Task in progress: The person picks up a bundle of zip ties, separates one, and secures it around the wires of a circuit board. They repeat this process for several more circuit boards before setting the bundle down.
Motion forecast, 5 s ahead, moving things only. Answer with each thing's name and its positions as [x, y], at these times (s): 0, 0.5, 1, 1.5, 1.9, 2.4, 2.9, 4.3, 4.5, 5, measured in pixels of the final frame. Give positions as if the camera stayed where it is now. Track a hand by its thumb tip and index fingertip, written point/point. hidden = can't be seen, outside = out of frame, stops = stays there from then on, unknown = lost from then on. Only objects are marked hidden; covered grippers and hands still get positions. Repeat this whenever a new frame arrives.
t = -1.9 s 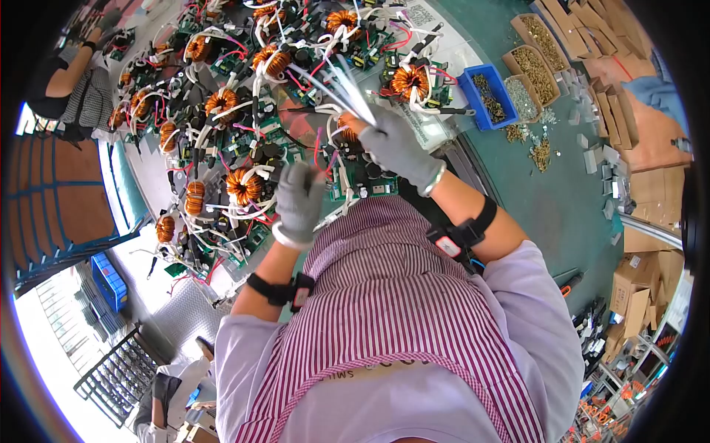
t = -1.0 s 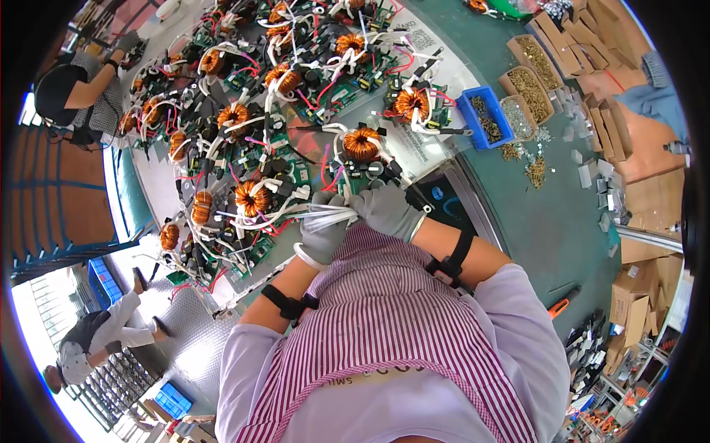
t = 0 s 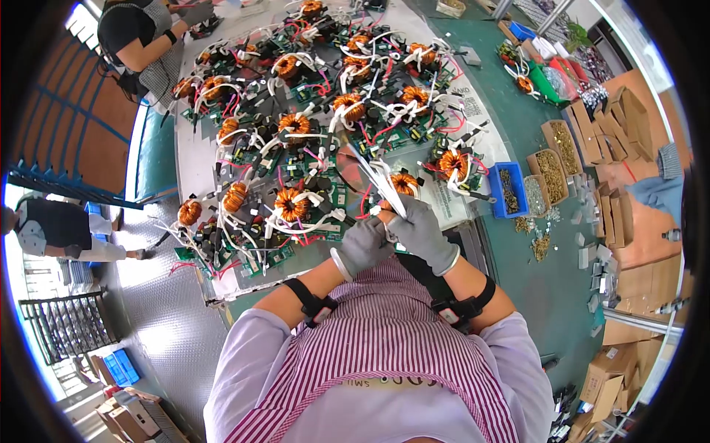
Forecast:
bundle of white zip ties: [383, 186] [461, 155] [324, 200] [304, 190] [331, 104] [339, 95] [312, 107] [303, 122] [306, 104] [328, 104]
single white zip tie: hidden hidden [288, 212] [270, 223] hidden hidden hidden hidden hidden hidden
left hand: [390, 245]/[385, 233] [391, 223]/[381, 215] [311, 215]/[312, 222] [274, 221]/[277, 228] [276, 143]/[272, 129] [285, 142]/[282, 128] [287, 145]/[282, 134] [280, 141]/[280, 132] [276, 121]/[280, 116] [289, 128]/[292, 118]
right hand: [383, 214]/[382, 209] [444, 164]/[441, 172] [330, 237]/[326, 243] [301, 226]/[311, 235] [328, 134]/[344, 144] [343, 114]/[351, 128] [315, 121]/[322, 127] [312, 136]/[318, 138] [313, 121]/[322, 128] [326, 123]/[328, 129]

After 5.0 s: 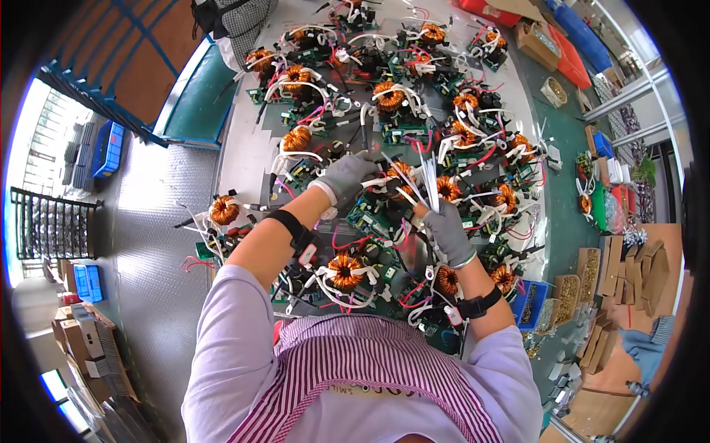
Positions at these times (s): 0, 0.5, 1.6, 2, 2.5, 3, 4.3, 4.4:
bundle of white zip ties: [430, 186] [406, 181] [421, 187] [425, 185] [423, 178] [422, 185] [416, 201] [413, 203]
left hand: [373, 180]/[379, 168] [370, 189]/[369, 175] [376, 211]/[377, 208] [377, 209]/[377, 206] [378, 209]/[382, 208] [377, 208]/[382, 210] [379, 211]/[386, 204] [380, 212]/[385, 205]
right hand: [420, 208]/[418, 212] [401, 204]/[403, 205] [421, 215]/[419, 210] [427, 215]/[427, 212] [420, 204]/[417, 207] [419, 213]/[422, 211] [434, 216]/[433, 205] [431, 216]/[430, 205]

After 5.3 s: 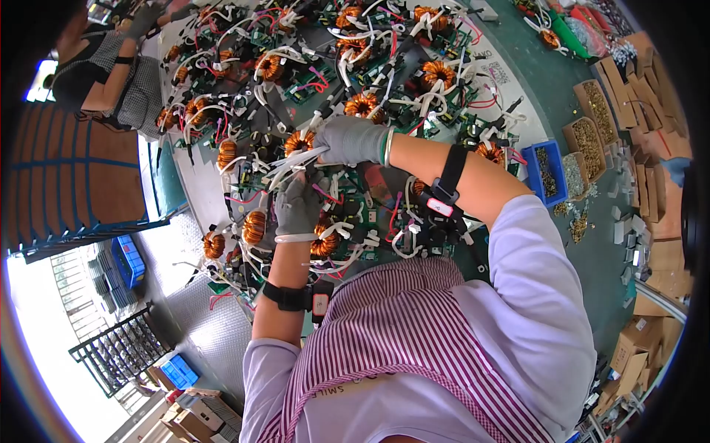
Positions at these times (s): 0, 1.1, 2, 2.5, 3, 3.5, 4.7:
bundle of white zip ties: [304, 157] [314, 122] [317, 120] [310, 121] [309, 101] [320, 118] [335, 155]
left hand: [298, 171]/[302, 161] [309, 177]/[310, 168] [314, 175]/[311, 167] [310, 166]/[307, 156] [308, 160]/[306, 156] [309, 167]/[306, 161] [334, 212]/[323, 214]
right hand: [322, 161]/[325, 153] [316, 150]/[324, 153] [313, 147]/[324, 154] [312, 148]/[314, 142] [312, 129]/[310, 109] [328, 152]/[313, 134] [353, 174]/[347, 163]

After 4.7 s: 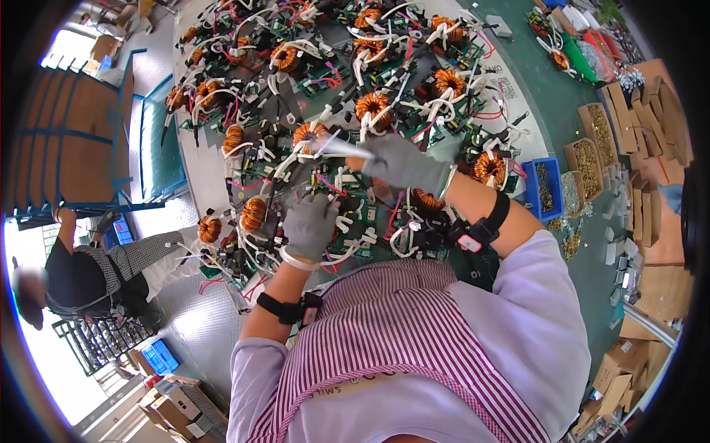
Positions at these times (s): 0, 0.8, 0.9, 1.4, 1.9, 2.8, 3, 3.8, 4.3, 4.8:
bundle of white zip ties: [344, 148] [309, 183] [305, 182] [308, 175] [314, 173] [340, 162] [332, 177] [284, 86] [160, 320] [148, 302]
left hand: [336, 204]/[325, 206] [333, 193]/[325, 178] [332, 190]/[324, 182] [329, 175]/[322, 171] [331, 169]/[324, 162] [334, 174]/[332, 172] [340, 174]/[341, 169] [262, 241]/[259, 222] [159, 335]/[169, 326] [136, 300]/[145, 296]
right hand: [360, 168]/[354, 158] [340, 168]/[339, 164] [339, 169]/[338, 166] [342, 171]/[343, 169] [351, 168]/[348, 164] [367, 172]/[355, 169] [366, 173]/[353, 171] [294, 130]/[291, 127] [180, 344]/[187, 347] [158, 295]/[157, 301]

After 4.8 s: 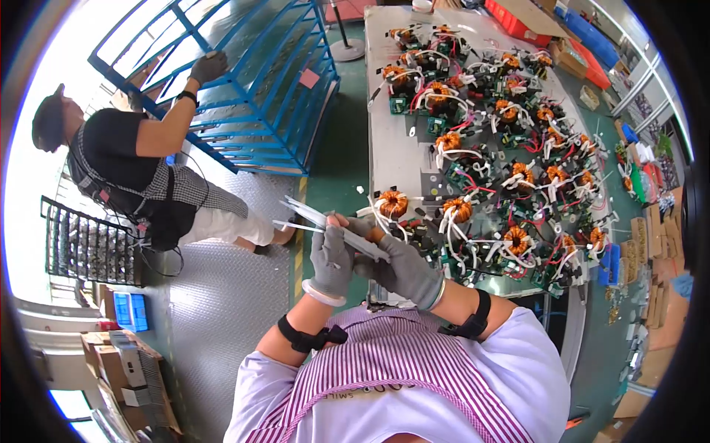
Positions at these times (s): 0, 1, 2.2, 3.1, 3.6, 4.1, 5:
bundle of white zip ties: [342, 233] [232, 199] [397, 159] [410, 160] [440, 156] [446, 158] [461, 169]
left hand: [326, 219]/[341, 223] [246, 248]/[257, 233] [378, 154]/[386, 159] [388, 134]/[384, 140] [472, 136]/[479, 141] [478, 154]/[486, 161] [463, 150]/[471, 151]
right hand: [376, 230]/[358, 237] [216, 204]/[217, 220] [389, 167]/[391, 163] [389, 147]/[390, 150] [427, 140]/[421, 145] [435, 143]/[429, 146] [449, 156]/[446, 160]

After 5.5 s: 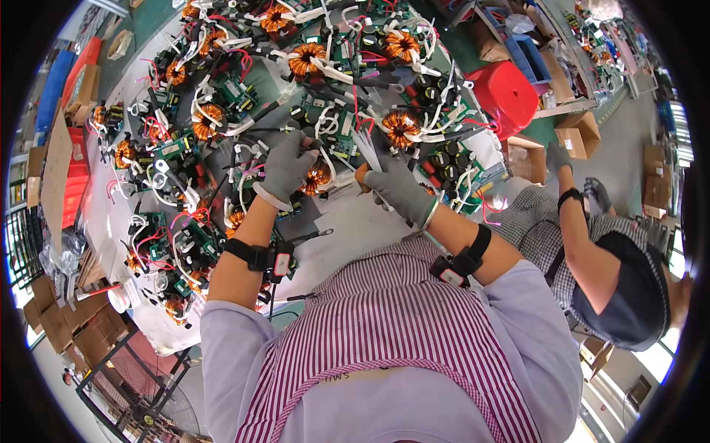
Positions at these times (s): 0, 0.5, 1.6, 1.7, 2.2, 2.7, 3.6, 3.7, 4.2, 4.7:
bundle of white zip ties: [369, 154] [363, 153] [341, 130] [341, 135] [334, 133] [336, 130] [333, 131] stops
right hand: [362, 176]/[363, 179] [358, 173]/[359, 178] [328, 153]/[330, 153] [332, 159]/[329, 158] [325, 155]/[321, 157] [325, 152]/[326, 153] stops

